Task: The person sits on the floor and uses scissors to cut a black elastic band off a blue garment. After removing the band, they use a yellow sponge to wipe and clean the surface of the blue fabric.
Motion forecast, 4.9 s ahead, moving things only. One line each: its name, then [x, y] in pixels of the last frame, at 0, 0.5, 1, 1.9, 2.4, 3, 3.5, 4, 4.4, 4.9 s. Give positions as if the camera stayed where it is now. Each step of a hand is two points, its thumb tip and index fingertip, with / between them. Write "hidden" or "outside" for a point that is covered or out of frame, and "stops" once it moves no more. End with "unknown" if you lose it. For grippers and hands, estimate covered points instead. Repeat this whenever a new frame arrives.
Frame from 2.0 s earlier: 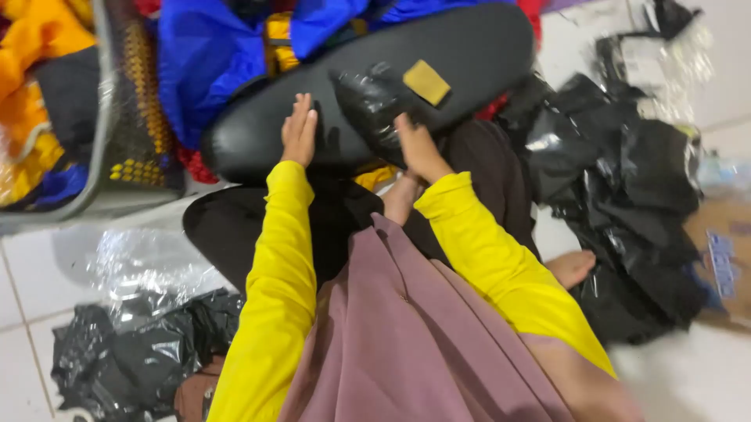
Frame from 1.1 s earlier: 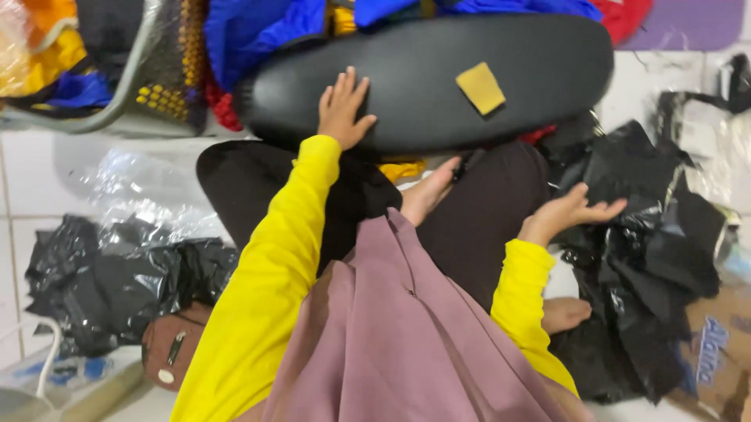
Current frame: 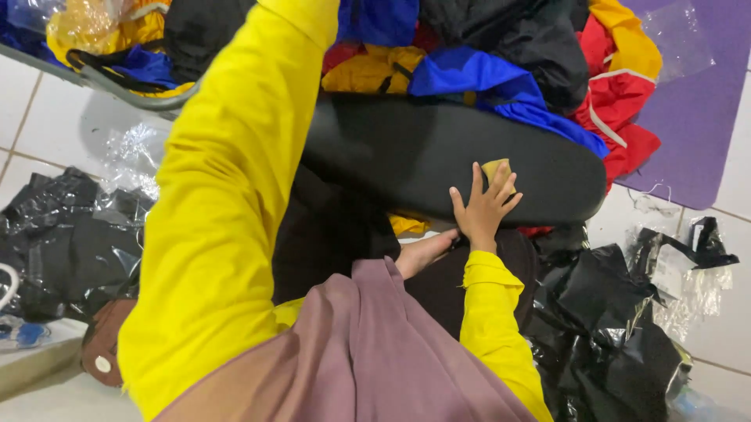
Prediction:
yellow sponge: [498, 175] [502, 178] [519, 181] [553, 189] [524, 194] stops
blue garment with black elastic: hidden hidden [440, 154] [384, 158] [366, 187] [373, 194] [353, 186] [361, 213] [306, 327] [305, 383]
black-handled scissors: hidden hidden hidden hidden hidden hidden hidden hidden [455, 245] [490, 329]
right hand: [451, 188]/[477, 162] [455, 190]/[482, 167] [495, 204]/[512, 199] [533, 192]/[553, 183] [543, 273]/[540, 266] [459, 239]/[460, 236] [450, 236]/[446, 235] [447, 233]/[446, 236] [474, 250]/[466, 241] [503, 337]/[500, 334]

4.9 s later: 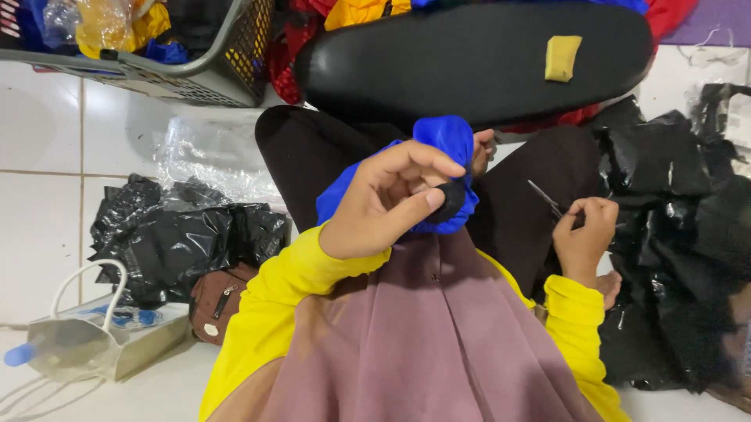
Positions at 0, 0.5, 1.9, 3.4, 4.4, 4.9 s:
blue garment with black elastic: [422, 164] [454, 156] [467, 143] [475, 152] [462, 159] [473, 147]
black-handled scissors: [559, 209] [557, 214] [501, 225] [540, 240] [517, 240] [527, 239]
left hand: [443, 195]/[455, 169] [479, 211]/[479, 144] [490, 191]/[479, 143] [484, 189]/[495, 154] [472, 200]/[521, 171] [497, 203]/[505, 152]
right hand: [574, 212]/[570, 210] [557, 231]/[562, 202] [495, 234]/[508, 217] [505, 250]/[537, 221] [515, 250]/[522, 224] [500, 238]/[537, 230]

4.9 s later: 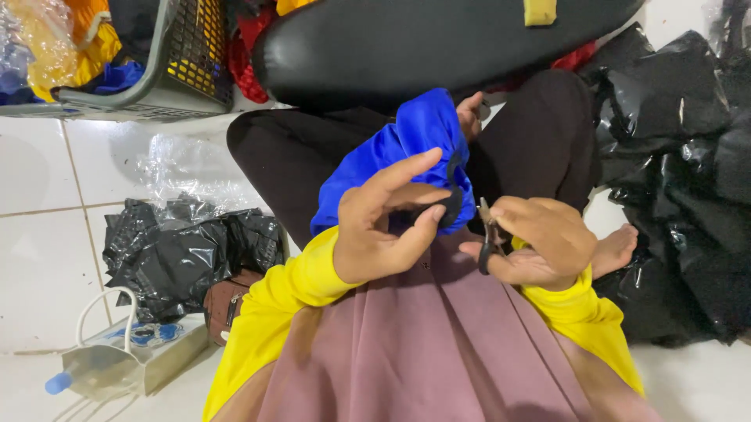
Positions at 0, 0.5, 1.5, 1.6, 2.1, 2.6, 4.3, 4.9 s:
blue garment with black elastic: [399, 152] [399, 156] [397, 153] [398, 154] [398, 152] [399, 162] [586, 169] [549, 175]
black-handled scissors: [488, 232] [481, 227] [470, 218] [471, 219] [473, 215] [562, 191] hidden outside
left hand: [438, 207]/[431, 154] [445, 204]/[416, 155] [450, 198]/[429, 161] [450, 198]/[428, 159] [446, 192]/[425, 153] [456, 201]/[456, 134] [482, 230]/[461, 229] [407, 176]/[397, 192]
right hand: [460, 234]/[498, 220] [475, 231]/[499, 222] [464, 230]/[480, 206] [466, 227]/[480, 206] [477, 218]/[482, 205] [506, 216]/[545, 184] [664, 190]/outside [741, 174]/outside

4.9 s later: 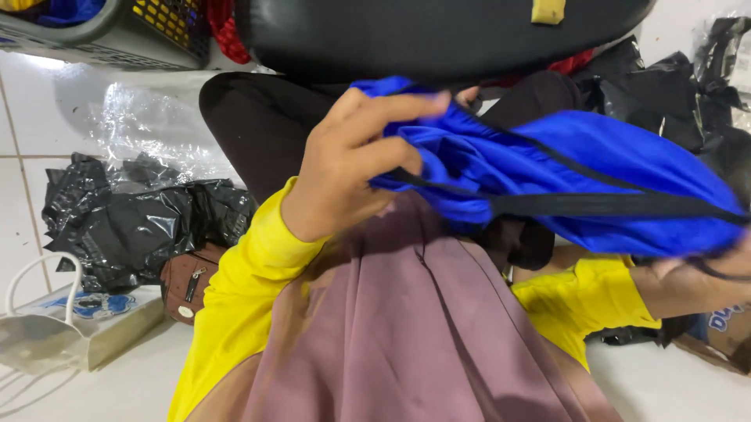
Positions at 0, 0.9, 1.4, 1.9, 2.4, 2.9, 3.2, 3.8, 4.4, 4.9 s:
blue garment with black elastic: [552, 176] [493, 144] [488, 144] [488, 138] [494, 138] [487, 139] [494, 135] [494, 136] [495, 140] [480, 133]
black-handled scissors: [722, 264] [548, 180] [581, 167] [579, 170] [565, 196] [513, 194] [520, 214] [500, 203] [547, 216] [532, 191]
left hand: [416, 162]/[405, 178] [473, 209]/[483, 154] [488, 199]/[489, 185] [504, 213]/[483, 170] [493, 192]/[494, 170] [486, 197]/[486, 170] [480, 195]/[483, 175] [486, 199]/[489, 183] [461, 180]/[474, 159] [472, 189]/[480, 160]
right hand: [721, 195]/[730, 204] [503, 191]/[519, 174] [548, 187]/[556, 168] [540, 191]/[548, 174] [519, 211]/[530, 200] [473, 204]/[490, 194] [483, 205]/[515, 183] [493, 197]/[506, 178] [493, 198]/[527, 185] [491, 161]/[522, 176]

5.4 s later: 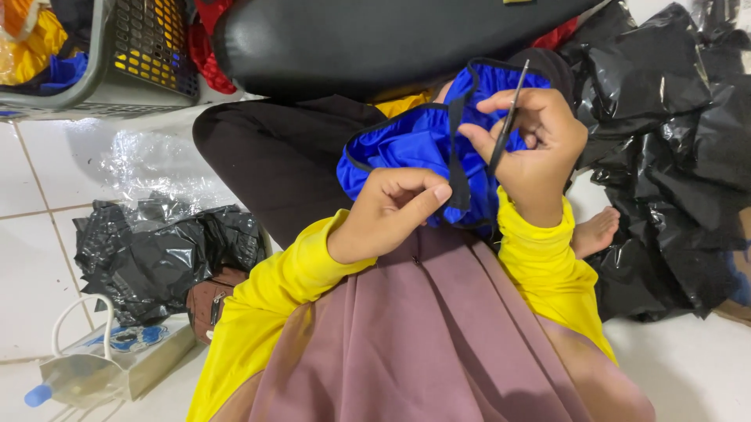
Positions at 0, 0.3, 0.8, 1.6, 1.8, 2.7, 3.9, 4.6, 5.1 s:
blue garment with black elastic: [440, 143] [441, 139] [446, 134] [404, 131] [405, 131] [391, 132] [396, 130] stops
black-handled scissors: [508, 123] [538, 193] [494, 228] [451, 211] [452, 211] [445, 203] [448, 205] stops
left hand: [446, 186]/[458, 203] [447, 182]/[447, 199] [435, 165]/[439, 169] [424, 170]/[423, 167] [430, 172]/[428, 168] [427, 175]/[423, 167] [432, 175]/[429, 173] [429, 178]/[425, 176] [435, 182]/[430, 179]
right hand: [465, 118]/[505, 107] [483, 222]/[515, 173] [446, 249]/[472, 214] [421, 222]/[445, 211] [419, 224]/[445, 210] [414, 202]/[441, 198] [420, 203]/[443, 204] [421, 203]/[443, 203] [428, 198]/[448, 203]

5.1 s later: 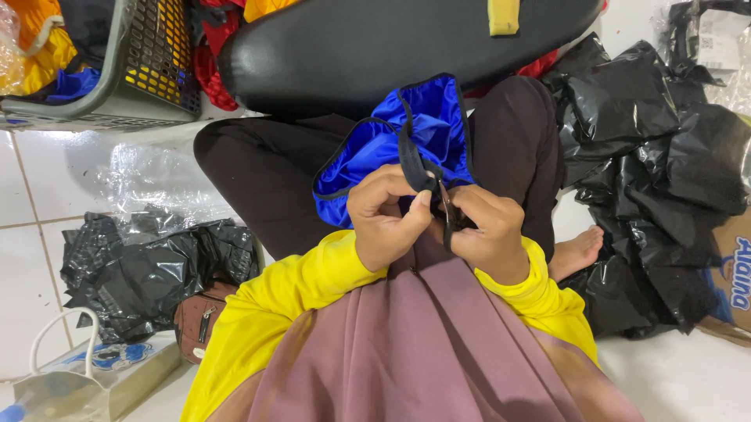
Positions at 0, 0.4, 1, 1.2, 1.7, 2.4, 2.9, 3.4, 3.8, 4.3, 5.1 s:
blue garment with black elastic: [399, 143] [399, 142] [400, 142] [401, 143] [402, 142] [401, 146] [395, 160] [406, 160] [377, 153] [369, 174] [404, 175]
black-handled scissors: [448, 211] [447, 212] [450, 209] [452, 210] [453, 207] [511, 202] [455, 217] [544, 208] [421, 205] [440, 239] [529, 173]
left hand: [433, 191]/[428, 189] [436, 192]/[430, 191] [438, 190]/[432, 192] [439, 190]/[433, 192] [437, 188]/[431, 191] [421, 178]/[420, 186] [408, 202]/[407, 207] [388, 197]/[398, 204] [395, 219]/[389, 239] [414, 258]/[398, 277] [290, 210]/[289, 245]
right hand: [426, 208]/[445, 213] [422, 207]/[443, 210] [428, 207]/[450, 211] [431, 207]/[453, 217] [432, 207]/[454, 213] [463, 197]/[487, 195] [421, 207]/[446, 213] [465, 172]/[493, 176] [390, 208]/[402, 203] [407, 260]/[427, 242] [483, 179]/[509, 177]

